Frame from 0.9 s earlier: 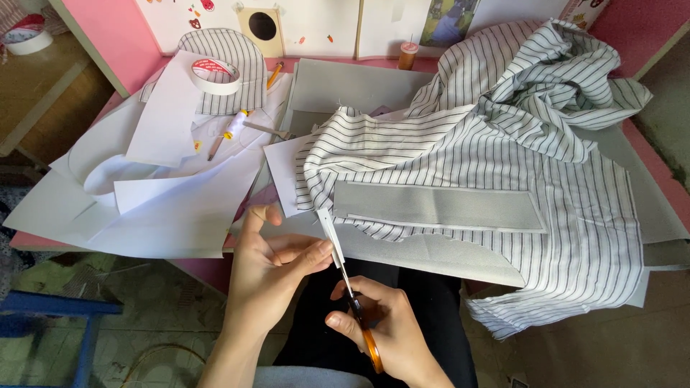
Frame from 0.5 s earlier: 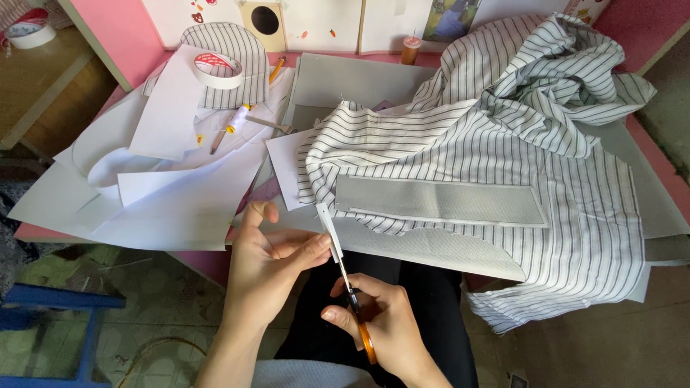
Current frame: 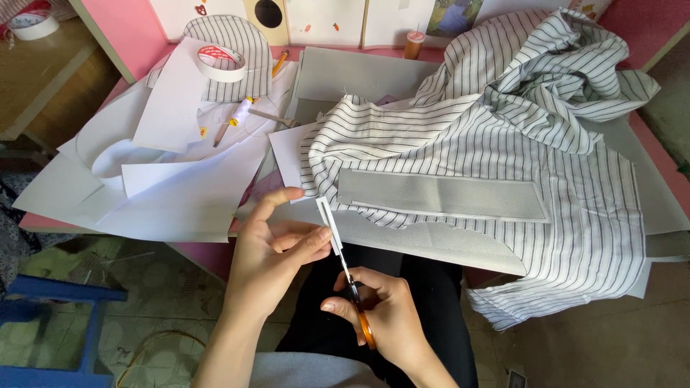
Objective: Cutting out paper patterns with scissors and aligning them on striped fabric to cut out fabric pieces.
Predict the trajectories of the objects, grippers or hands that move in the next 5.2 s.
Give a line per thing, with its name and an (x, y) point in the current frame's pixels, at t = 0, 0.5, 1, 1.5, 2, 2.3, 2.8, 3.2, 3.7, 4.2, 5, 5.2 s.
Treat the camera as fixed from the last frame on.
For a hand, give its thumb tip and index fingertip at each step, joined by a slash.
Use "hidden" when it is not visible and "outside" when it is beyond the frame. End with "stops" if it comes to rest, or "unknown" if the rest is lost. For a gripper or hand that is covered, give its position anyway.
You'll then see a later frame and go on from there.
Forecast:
orange-handled scissors: (351, 282) (349, 293) (347, 289) (364, 277) (369, 273) (366, 271) (363, 269) (391, 244) (343, 242) (338, 242) (338, 243) (333, 239)
small white tape strip: (329, 224) (327, 233) (324, 229) (353, 245) (361, 248) (358, 248) (357, 249) (346, 240) (339, 172) (341, 176) stops
left hand: (327, 233)/(308, 202) (316, 218)/(317, 213) (314, 212)/(316, 212) (351, 243)/(349, 224) (360, 245)/(343, 205) (356, 245)/(335, 208) (355, 247)/(333, 208) (349, 251)/(332, 201) (341, 178)/(332, 147) (344, 183)/(332, 161) stops
right hand: (321, 305)/(336, 297) (318, 310)/(332, 296) (340, 314)/(321, 298) (344, 296)/(330, 272) (347, 293)/(339, 264) (344, 294)/(338, 260) (337, 290)/(337, 269) (358, 270)/(366, 243) (329, 264)/(345, 211) (325, 259)/(333, 212) (326, 260)/(336, 215) (318, 261)/(329, 210)

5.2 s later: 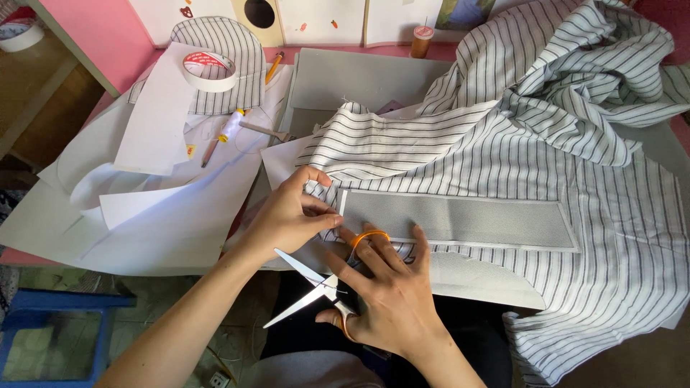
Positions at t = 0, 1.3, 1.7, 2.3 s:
left hand: (343, 220)/(327, 192) (340, 219)/(332, 178) (342, 209)/(334, 171) (340, 209)/(338, 166)
right hand: (314, 311)/(325, 252) (318, 319)/(327, 265) stops

